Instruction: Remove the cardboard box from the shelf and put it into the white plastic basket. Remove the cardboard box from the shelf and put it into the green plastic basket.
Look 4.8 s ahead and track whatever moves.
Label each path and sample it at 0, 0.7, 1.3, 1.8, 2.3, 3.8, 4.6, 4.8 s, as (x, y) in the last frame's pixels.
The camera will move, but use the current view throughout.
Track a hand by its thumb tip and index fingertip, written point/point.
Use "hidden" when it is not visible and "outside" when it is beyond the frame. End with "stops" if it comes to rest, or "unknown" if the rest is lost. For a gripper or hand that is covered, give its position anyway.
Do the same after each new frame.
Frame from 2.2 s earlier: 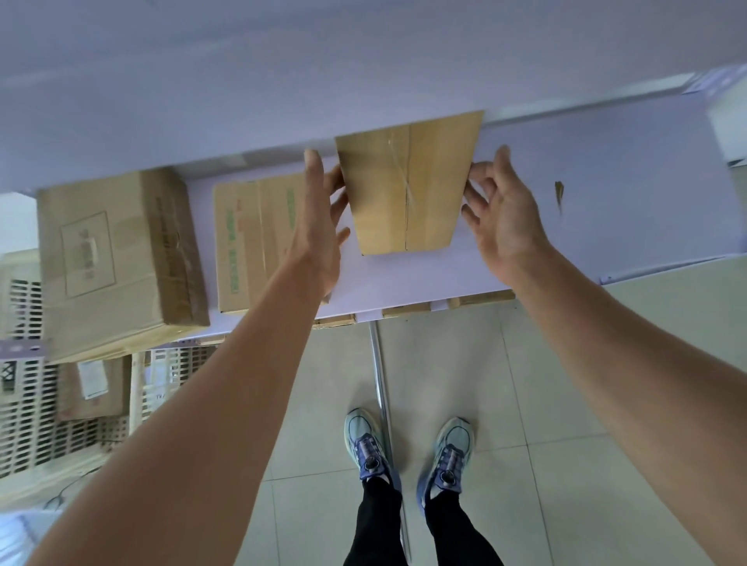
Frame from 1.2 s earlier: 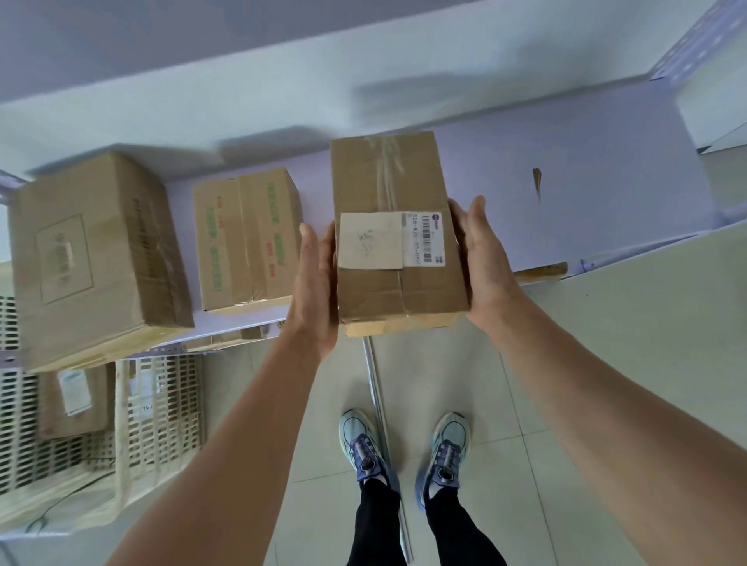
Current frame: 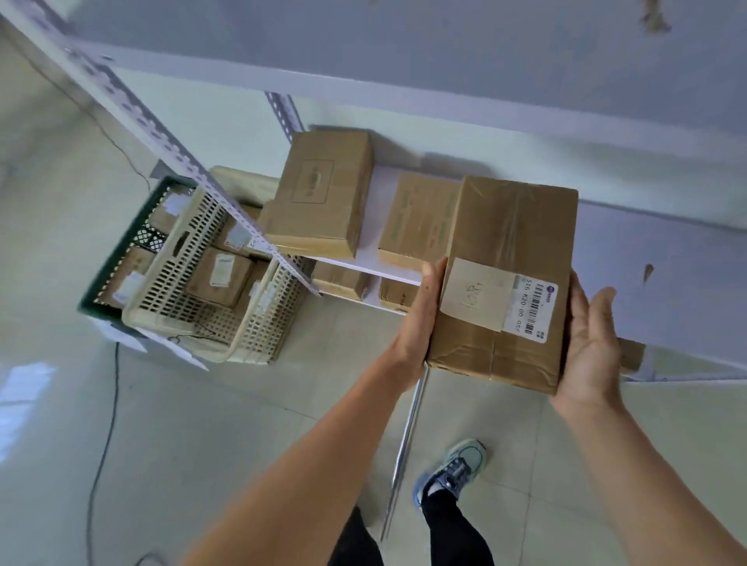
long cardboard box with clear tape and cream label: (504, 282) (183, 358) (121, 296) (161, 244) (213, 231) (223, 220) stops
left hand: (419, 256)/(466, 259) outside/(86, 343) (13, 283)/(73, 290) (88, 207)/(130, 243) (175, 215)/(188, 228) (61, 128)/(112, 144) outside/(106, 198) (72, 195)/(162, 212)
right hand: (605, 284)/(554, 263) (171, 350)/(173, 332) (104, 261)/(126, 270) (152, 224)/(182, 237) (210, 229)/(223, 238) (131, 149)/(161, 150) (86, 228)/(173, 197) (183, 272)/(255, 235)

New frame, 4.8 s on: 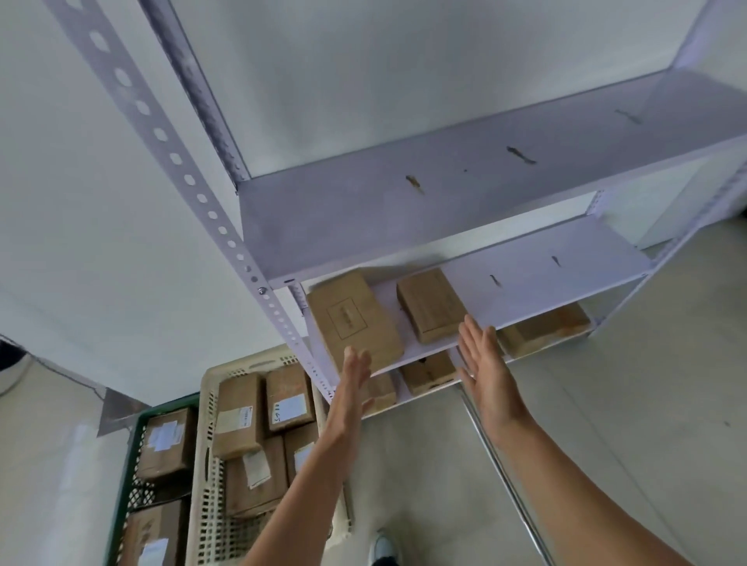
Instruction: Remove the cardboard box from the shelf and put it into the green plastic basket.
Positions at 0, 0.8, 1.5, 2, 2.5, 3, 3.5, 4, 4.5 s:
small cardboard box with green and red print: (431, 305) (431, 305) (430, 304) (430, 286) (433, 289) (439, 298) (438, 318) (438, 307) (454, 318)
left hand: (352, 351)/(368, 349) (407, 285)/(408, 300) (408, 283)/(407, 296) (400, 281)/(406, 289) (404, 290)/(414, 297) (401, 290)/(419, 293) (414, 307)/(429, 307) (413, 308)/(425, 301) (424, 326)/(434, 310)
right hand: (484, 326)/(463, 311) (511, 265)/(497, 275) (463, 271)/(459, 285) (472, 263)/(451, 276) (476, 273)/(463, 286) (478, 268)/(457, 278) (478, 291)/(458, 299) (485, 290)/(466, 291) (505, 299)/(479, 302)

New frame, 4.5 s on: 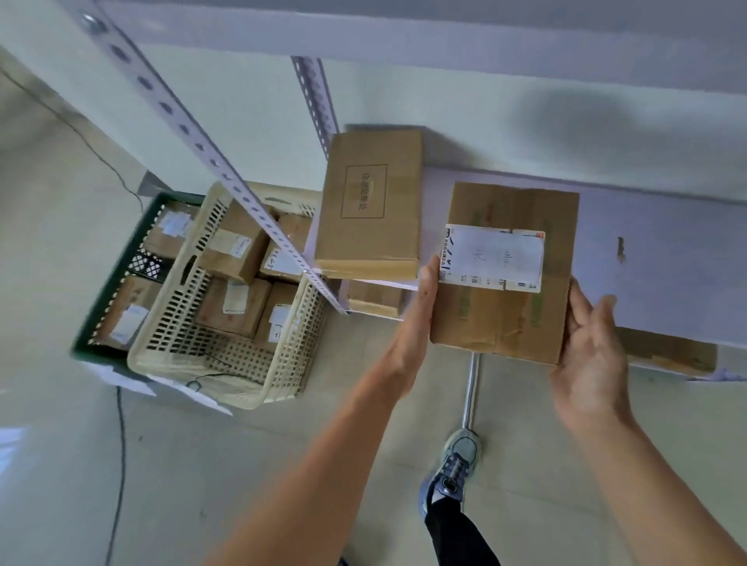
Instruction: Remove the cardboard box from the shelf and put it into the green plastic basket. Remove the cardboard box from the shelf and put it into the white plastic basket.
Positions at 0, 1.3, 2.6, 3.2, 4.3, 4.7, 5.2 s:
small cardboard box with green and red print: (505, 272) outside (149, 222) (151, 219) (157, 220) stops
left hand: (426, 266)/(462, 249) outside (100, 213)/(125, 222) (111, 220)/(125, 227) outside outside (55, 253)/(151, 249)
right hand: (609, 299)/(557, 273) outside/(18, 359) (149, 226)/(161, 232) (144, 221)/(157, 226) outside outside/(38, 483) (224, 490)/(333, 382)

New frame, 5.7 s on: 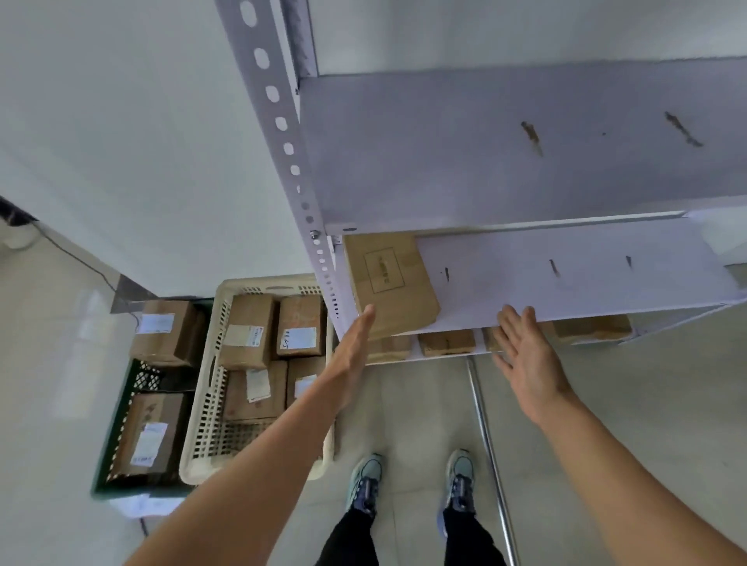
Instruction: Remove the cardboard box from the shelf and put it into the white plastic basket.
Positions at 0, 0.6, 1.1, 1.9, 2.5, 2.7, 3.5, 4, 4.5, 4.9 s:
large cardboard box with printed rectangle and peeling label: (390, 282) (390, 282) (388, 274) (413, 243) (415, 279) (411, 288) (408, 296) (425, 326) (404, 425) (323, 453)
left hand: (371, 303)/(369, 308) (369, 265)/(359, 272) (347, 259)/(357, 272) (351, 250)/(373, 249) (349, 262)/(378, 264) (355, 276)/(378, 278) (366, 292)/(389, 290) (374, 320)/(384, 321) (344, 425)/(368, 413) (264, 451)/(294, 443)
right hand: (526, 310)/(503, 306) (451, 262)/(446, 270) (423, 248)/(405, 265) (458, 245)/(442, 245) (465, 251)/(439, 262) (459, 265)/(436, 272) (452, 283)/(431, 287) (470, 313)/(446, 313) (453, 403)/(428, 401) (362, 429)/(352, 428)

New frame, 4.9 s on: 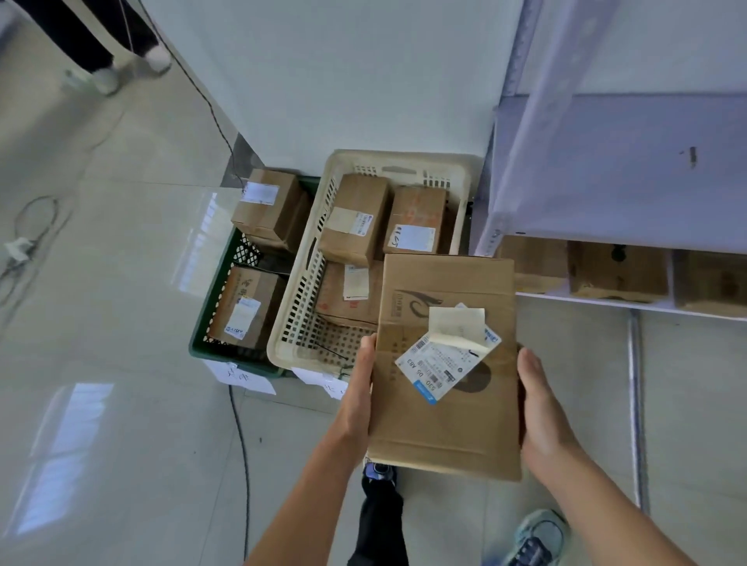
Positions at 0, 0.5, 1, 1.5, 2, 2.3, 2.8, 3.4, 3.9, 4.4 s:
large cardboard box with printed rectangle and peeling label: (446, 365) (350, 313) (343, 306) (341, 307) (340, 296) stops
left hand: (373, 334)/(411, 338) (296, 277)/(314, 296) (307, 276)/(305, 286) (318, 294)/(321, 299) (315, 266)/(338, 284) (365, 230)/(386, 239) outside unknown
right hand: (520, 347)/(495, 344) (382, 292)/(389, 295) (360, 290)/(370, 295) (363, 294)/(374, 301) (415, 269)/(416, 270) (562, 276)/(539, 261) unknown

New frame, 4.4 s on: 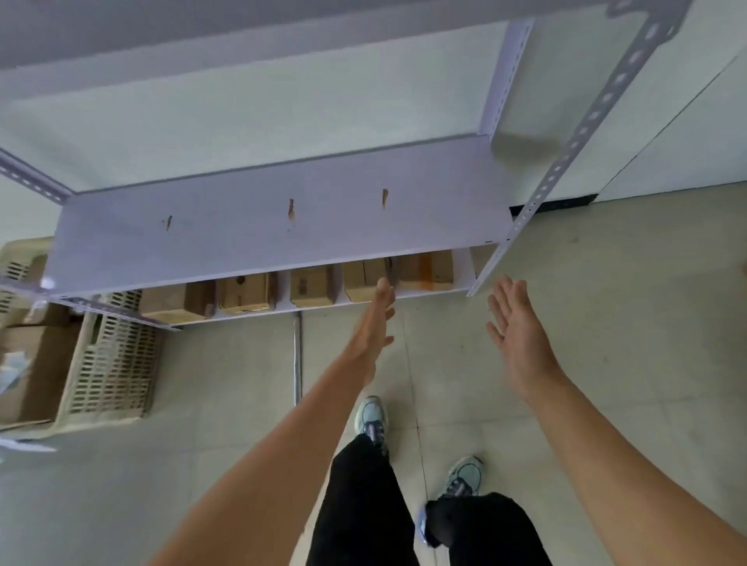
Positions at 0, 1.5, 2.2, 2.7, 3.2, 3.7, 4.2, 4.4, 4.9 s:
small cardboard box with orange tape: (425, 270) (428, 253) (430, 260) (426, 270) (436, 268) (430, 325) (293, 388) (99, 442) outside
left hand: (382, 283)/(389, 291) (393, 239)/(402, 239) (391, 248)/(409, 255) (396, 263)/(404, 263) (402, 272)/(408, 265) (384, 334)/(407, 324) unknown
right hand: (518, 281)/(498, 276) (462, 234)/(449, 232) (467, 240)/(450, 246) (456, 260)/(446, 261) (469, 271)/(457, 265) (476, 317)/(453, 309) (360, 355)/(329, 331) (195, 369)/(160, 365) outside

